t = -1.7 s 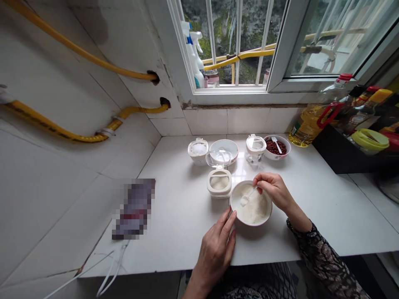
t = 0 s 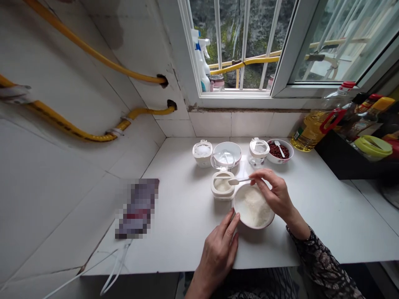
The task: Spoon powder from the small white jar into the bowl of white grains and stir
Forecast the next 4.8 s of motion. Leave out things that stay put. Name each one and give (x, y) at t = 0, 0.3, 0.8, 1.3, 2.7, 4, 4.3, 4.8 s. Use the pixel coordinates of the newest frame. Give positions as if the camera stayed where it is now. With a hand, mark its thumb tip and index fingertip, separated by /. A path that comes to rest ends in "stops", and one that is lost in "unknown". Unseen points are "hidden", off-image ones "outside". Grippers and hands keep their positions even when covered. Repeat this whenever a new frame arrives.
small white plastic spoon: (241, 180) (250, 189) (252, 200) (255, 193) (232, 179) (250, 189) (245, 202) (253, 207)
right hand: (255, 178)/(249, 180) (258, 186)/(252, 191) (259, 190)/(254, 198) (264, 183)/(260, 188) (246, 179)/(241, 179) (259, 184)/(252, 187) (251, 190)/(245, 194) (256, 192)/(252, 197)

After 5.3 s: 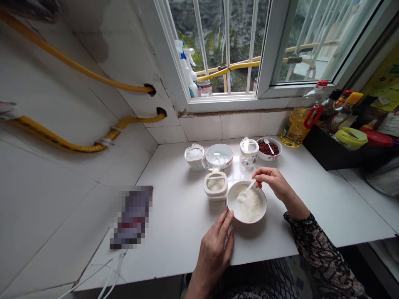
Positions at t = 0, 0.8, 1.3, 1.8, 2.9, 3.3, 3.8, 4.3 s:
small white plastic spoon: (247, 190) (225, 182) (243, 189) (246, 204) (227, 176) (239, 182) (248, 204) (250, 191)
right hand: (254, 177)/(253, 179) (239, 180)/(234, 184) (249, 180)/(246, 186) (251, 190)/(246, 197) (241, 173)/(238, 174) (252, 174)/(249, 176) (254, 191)/(251, 197) (258, 179)/(256, 181)

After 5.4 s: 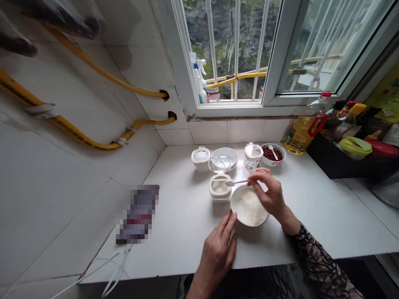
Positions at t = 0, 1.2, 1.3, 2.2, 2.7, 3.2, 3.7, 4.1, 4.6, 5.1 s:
small white plastic spoon: (237, 183) (254, 186) (251, 184) (249, 190) (242, 197) (257, 195) (260, 208) (261, 198) (245, 197) (247, 192)
bowl of white grains: (250, 206) (250, 206) (250, 206) (250, 206) (250, 207) (259, 205) (252, 210) stops
left hand: (230, 233)/(236, 214) (229, 233)/(240, 218) (229, 233)/(240, 217) (231, 236)/(238, 223) (239, 239)/(246, 229) (247, 226)/(240, 204) (241, 228)/(234, 210) (241, 221)/(231, 203) (242, 221)/(230, 203) (235, 218)/(229, 202)
right hand: (252, 181)/(247, 183) (263, 177)/(262, 178) (261, 176)/(259, 177) (255, 183)/(252, 187) (246, 188)/(243, 192) (264, 188)/(263, 192) (271, 204)/(269, 209) (269, 193)/(266, 197) (253, 192)/(250, 197) (254, 184)/(251, 188)

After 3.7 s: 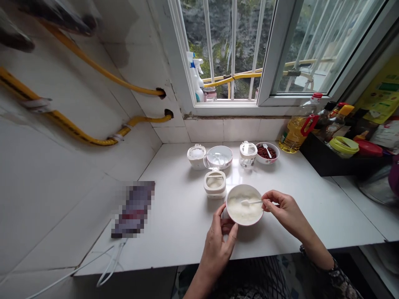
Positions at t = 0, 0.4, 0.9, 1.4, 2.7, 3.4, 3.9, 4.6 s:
small white plastic spoon: (252, 203) (253, 193) (239, 192) (241, 187) (245, 191) (232, 174) (232, 176) (244, 187)
left hand: (234, 222)/(228, 205) (234, 215)/(225, 198) (235, 215)/(224, 199) (229, 212)/(223, 198) (228, 217)/(225, 203) (229, 218)/(224, 201) (229, 218)/(224, 201) (235, 227)/(224, 204)
right hand: (263, 199)/(261, 203) (261, 189)/(258, 192) (246, 187)/(243, 192) (247, 181)/(245, 184) (250, 181)/(249, 184) (243, 170)/(242, 171) (245, 170)/(243, 171) (251, 177)/(250, 180)

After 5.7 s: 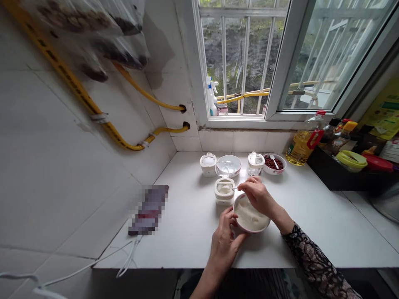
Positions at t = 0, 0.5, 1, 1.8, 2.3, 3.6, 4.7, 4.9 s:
small white plastic spoon: (234, 189) (254, 196) (254, 197) (246, 187) (242, 183) (248, 193) (248, 199) (251, 197)
right hand: (243, 186)/(239, 190) (260, 189)/(257, 193) (262, 186)/(260, 188) (256, 181)/(255, 182) (254, 181)/(251, 182) (258, 185)/(256, 186) (253, 193)/(250, 199) (260, 189)/(257, 194)

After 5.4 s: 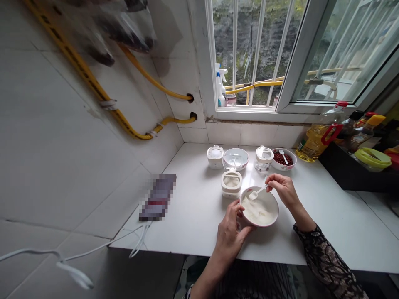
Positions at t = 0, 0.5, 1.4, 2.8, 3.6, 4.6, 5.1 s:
small white plastic spoon: (259, 191) (259, 189) (244, 178) (260, 191) (243, 178) (262, 191) (262, 192)
right hand: (268, 182)/(266, 184) (269, 181)/(266, 183) (257, 179)/(251, 181) (271, 183)/(267, 184) (257, 179)/(251, 181) (272, 182)/(268, 185) (271, 182)/(268, 185)

